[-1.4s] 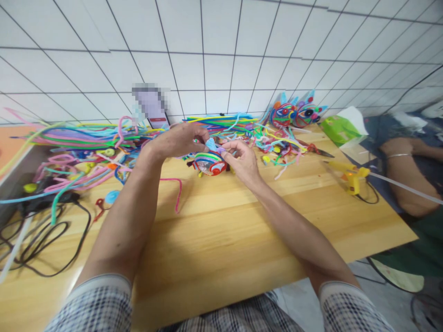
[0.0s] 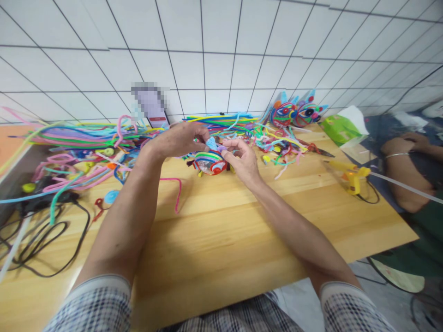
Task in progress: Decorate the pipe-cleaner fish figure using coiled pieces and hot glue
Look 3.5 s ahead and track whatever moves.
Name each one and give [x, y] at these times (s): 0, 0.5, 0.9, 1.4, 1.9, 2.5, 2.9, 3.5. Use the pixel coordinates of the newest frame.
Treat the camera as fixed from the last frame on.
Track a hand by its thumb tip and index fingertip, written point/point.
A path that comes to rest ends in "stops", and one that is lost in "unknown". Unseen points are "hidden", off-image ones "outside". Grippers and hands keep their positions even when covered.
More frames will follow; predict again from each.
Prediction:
right hand: [221, 150]/[222, 147] [229, 140]/[223, 144] [224, 145]/[223, 148] [222, 150]/[224, 151] [230, 141]/[227, 143] [223, 152]/[223, 145] stops

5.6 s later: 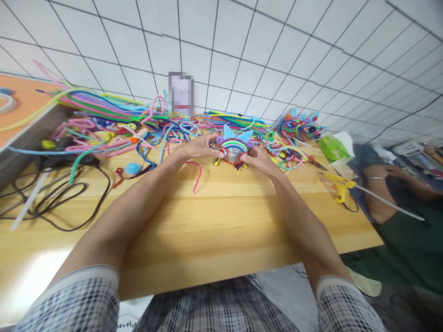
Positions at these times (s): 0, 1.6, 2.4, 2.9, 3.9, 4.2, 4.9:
right hand: [239, 157]/[237, 150] [235, 157]/[238, 149] [239, 155]/[241, 147] [247, 150]/[243, 144] [301, 185]/[302, 181] [262, 192]/[261, 184] [251, 169]/[248, 159]

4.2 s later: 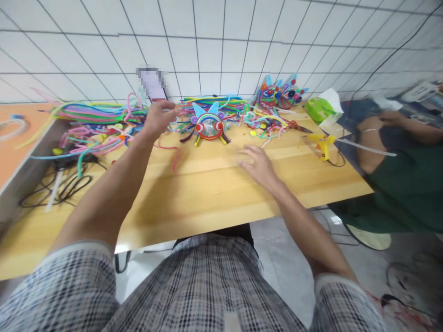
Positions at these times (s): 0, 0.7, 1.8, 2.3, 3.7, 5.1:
left hand: [185, 112]/[180, 110] [206, 131]/[211, 121] [219, 165]/[209, 174] [194, 137]/[190, 144] [206, 141]/[201, 126] [192, 138]/[190, 130]
right hand: [238, 161]/[237, 154] [223, 142]/[222, 134] [210, 177]/[209, 174] [239, 133]/[242, 138] [215, 141]/[219, 129] [229, 141]/[231, 138]

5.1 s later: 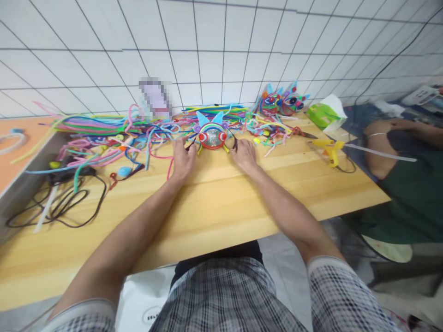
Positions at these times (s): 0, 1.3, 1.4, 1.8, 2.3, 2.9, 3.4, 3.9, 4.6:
left hand: [194, 146]/[192, 138] [192, 151]/[188, 144] [190, 150]/[186, 141] [201, 149]/[198, 138] [207, 152]/[203, 137] [213, 154]/[202, 132] [212, 153]/[202, 132] [212, 153]/[203, 134] [209, 153]/[202, 135]
right hand: [232, 148]/[234, 145] [234, 145]/[234, 144] [236, 143]/[234, 142] [227, 144]/[226, 135] [220, 151]/[222, 136] [222, 139]/[222, 133] [218, 137]/[218, 132] [232, 144]/[231, 147] [222, 146]/[226, 133]

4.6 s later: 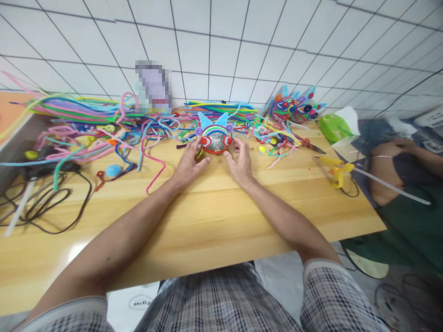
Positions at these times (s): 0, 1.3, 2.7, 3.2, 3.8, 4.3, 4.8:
left hand: [210, 159]/[204, 137] [208, 158]/[203, 138] [258, 220]/[244, 227] [237, 184]/[241, 198] [223, 185]/[235, 205] [251, 211]/[251, 210] [258, 250]/[250, 237]
right hand: [225, 152]/[230, 139] [225, 150]/[227, 154] unknown

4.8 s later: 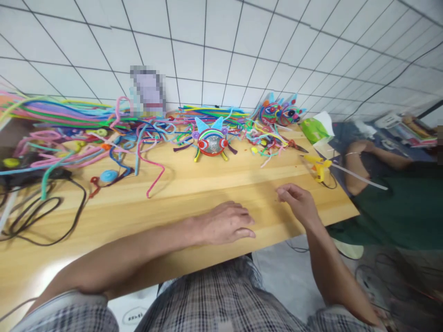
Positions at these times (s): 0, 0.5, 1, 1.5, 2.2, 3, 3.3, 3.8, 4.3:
short green pipe cleaner: hidden hidden hidden hidden [282, 146] [258, 162] [233, 179] [223, 168] [229, 176]
left hand: [259, 240]/[250, 230] [249, 224]/[244, 226] [249, 222]/[243, 226] [248, 222]/[242, 227] [248, 221]/[242, 225] [233, 178]/[232, 188] [238, 183]/[233, 183] [227, 171]/[222, 176] [232, 179]/[228, 182]
right hand: [277, 190]/[277, 195] [275, 160]/[271, 160] [271, 156]/[267, 156] [280, 152]/[279, 153] [286, 146]/[283, 147] [263, 160]/[257, 161] [236, 176]/[231, 177] [274, 162]/[273, 164] [233, 172]/[225, 170]

